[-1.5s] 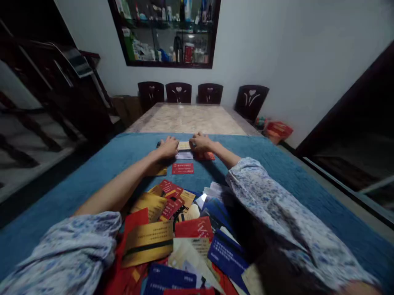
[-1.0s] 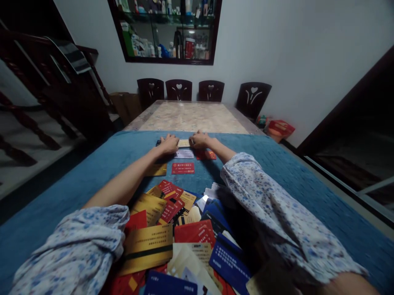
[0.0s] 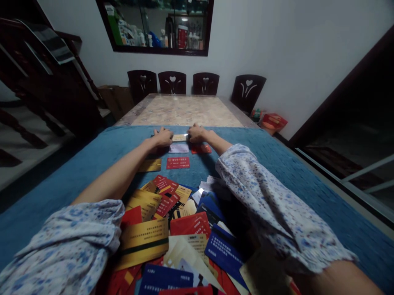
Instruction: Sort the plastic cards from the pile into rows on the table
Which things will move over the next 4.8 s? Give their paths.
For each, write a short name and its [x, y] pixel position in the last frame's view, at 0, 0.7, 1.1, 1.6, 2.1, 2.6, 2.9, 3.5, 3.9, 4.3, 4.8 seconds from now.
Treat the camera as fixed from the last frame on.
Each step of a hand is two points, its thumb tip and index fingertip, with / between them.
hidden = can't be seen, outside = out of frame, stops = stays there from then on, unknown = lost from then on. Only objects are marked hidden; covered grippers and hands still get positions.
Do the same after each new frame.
glossy blue plastic card: [212, 206] [212, 206] [212, 206] [212, 206] [212, 206] [218, 207] [215, 198] [214, 193] [216, 191] [218, 190] [217, 179]
left hand: [169, 141]/[172, 140] [178, 147]/[179, 144] [188, 158]/[190, 157] [204, 176]/[204, 176] [212, 197]/[214, 193] [210, 191]/[210, 191] [206, 182]/[206, 184] [204, 176]/[204, 178] [203, 186]/[207, 181] [203, 190]/[209, 185] [201, 178]/[203, 181]
right hand: [191, 139]/[188, 138] [205, 147]/[200, 145] [218, 160]/[213, 159] [231, 180]/[224, 176] [223, 193]/[220, 187] [220, 196]/[218, 190] [217, 197]/[214, 186] [216, 202]/[210, 184] [220, 201]/[212, 183] [224, 198]/[215, 186] [227, 184]/[224, 185]

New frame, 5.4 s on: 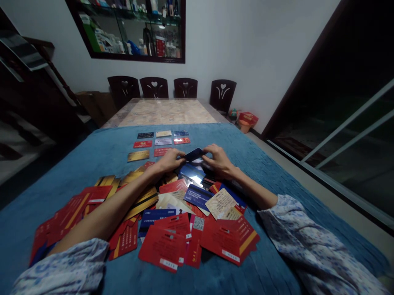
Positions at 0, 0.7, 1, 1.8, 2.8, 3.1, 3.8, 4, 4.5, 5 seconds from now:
glossy blue plastic card: [194, 155] [197, 154] [195, 157] [192, 156] [191, 154] [191, 154] [190, 150] [191, 150] [188, 145] [185, 137]
left hand: [183, 160]/[187, 162] [185, 156]/[190, 152] [185, 155]/[191, 152] [183, 157]/[188, 153] [180, 159]/[186, 150] [182, 159]/[187, 151] [184, 158]/[186, 150] [184, 157]/[185, 149] [183, 153]/[184, 146] [180, 147]/[181, 142]
right hand: [202, 156]/[200, 157] [198, 151]/[196, 150] [195, 152]/[192, 152] [198, 154]/[194, 151] [200, 159]/[193, 148] [199, 160]/[194, 148] [197, 158]/[193, 147] [197, 157]/[193, 147] [195, 153]/[192, 144] [193, 145]/[189, 139]

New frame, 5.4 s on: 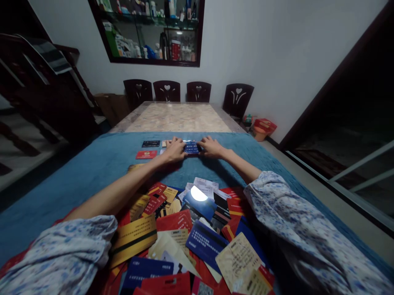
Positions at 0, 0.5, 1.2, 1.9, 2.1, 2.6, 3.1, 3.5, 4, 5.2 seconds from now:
left hand: [186, 154]/[187, 148] [186, 149]/[185, 146] [184, 148]/[184, 146] [183, 148]/[186, 144] [184, 147]/[187, 142] [191, 151]/[195, 146] [206, 162]/[211, 156] [221, 180]/[228, 176] [236, 204]/[238, 199] [237, 202]/[231, 199]
right hand: [200, 154]/[196, 146] [197, 149]/[195, 143] [197, 147]/[194, 143] [196, 147]/[194, 143] [197, 147]/[195, 138] [211, 151]/[207, 146] [228, 166]/[223, 161] [243, 184]/[237, 179] [247, 202]/[243, 196] [249, 209]/[241, 196]

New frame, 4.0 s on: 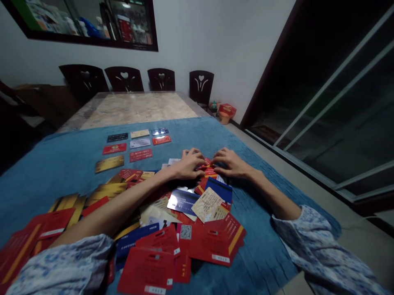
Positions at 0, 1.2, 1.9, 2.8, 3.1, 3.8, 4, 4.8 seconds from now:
red plastic card with gold stripe: [209, 170] [208, 168] [206, 162] [205, 159] stops
left hand: [204, 173]/[206, 169] [205, 171]/[201, 171] [198, 159]/[200, 161] [192, 160]/[201, 154] [192, 160]/[201, 154] [191, 163]/[200, 155] [190, 162]/[200, 155] [189, 163]/[198, 152]
right hand: [213, 169]/[210, 166] [214, 173]/[208, 166] [216, 163]/[209, 162] [213, 163]/[206, 154] [213, 163]/[206, 154] [213, 162]/[205, 151] stops

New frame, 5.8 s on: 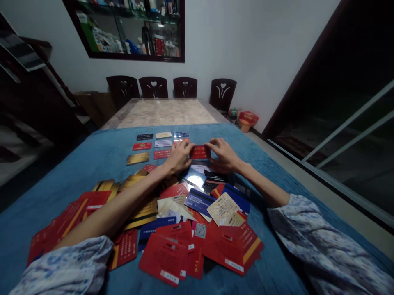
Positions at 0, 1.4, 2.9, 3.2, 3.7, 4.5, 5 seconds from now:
red plastic card with gold stripe: [201, 152] [185, 150] [188, 153] stops
left hand: [190, 159]/[195, 147] [179, 156]/[181, 154] [178, 159]/[181, 157] [178, 160]/[182, 159] [193, 158]/[196, 157] [212, 182]/[211, 174] [213, 173]/[214, 172]
right hand: [209, 157]/[202, 145] [193, 154]/[188, 149] [212, 160]/[205, 157] [221, 165]/[217, 163] [225, 168]/[221, 168] [219, 179]/[215, 174] [221, 176]/[216, 169]

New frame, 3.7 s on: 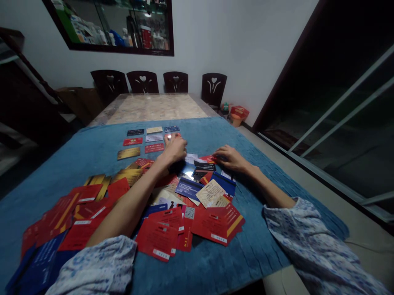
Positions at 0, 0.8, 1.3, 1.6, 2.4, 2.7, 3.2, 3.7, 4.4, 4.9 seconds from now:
black plastic card: [205, 166] [204, 164] [207, 163] [208, 164] [208, 163] [207, 160] [207, 155] [208, 155] [207, 154] [204, 150]
left hand: [183, 151]/[187, 150] [201, 172]/[201, 165] [203, 164]/[204, 163] [202, 164]/[204, 165] [202, 162]/[202, 164] [197, 158]/[202, 161] [195, 156]/[206, 150] [197, 155]/[204, 152] [196, 151]/[200, 149] [192, 151]/[198, 148]
right hand: [214, 158]/[210, 159] [208, 169]/[204, 165] [210, 166]/[206, 160] [212, 170]/[207, 160] [215, 164]/[211, 164] [216, 157]/[212, 159] [217, 154]/[212, 151] [217, 157]/[210, 151] [214, 158]/[209, 149] [212, 155]/[207, 144]

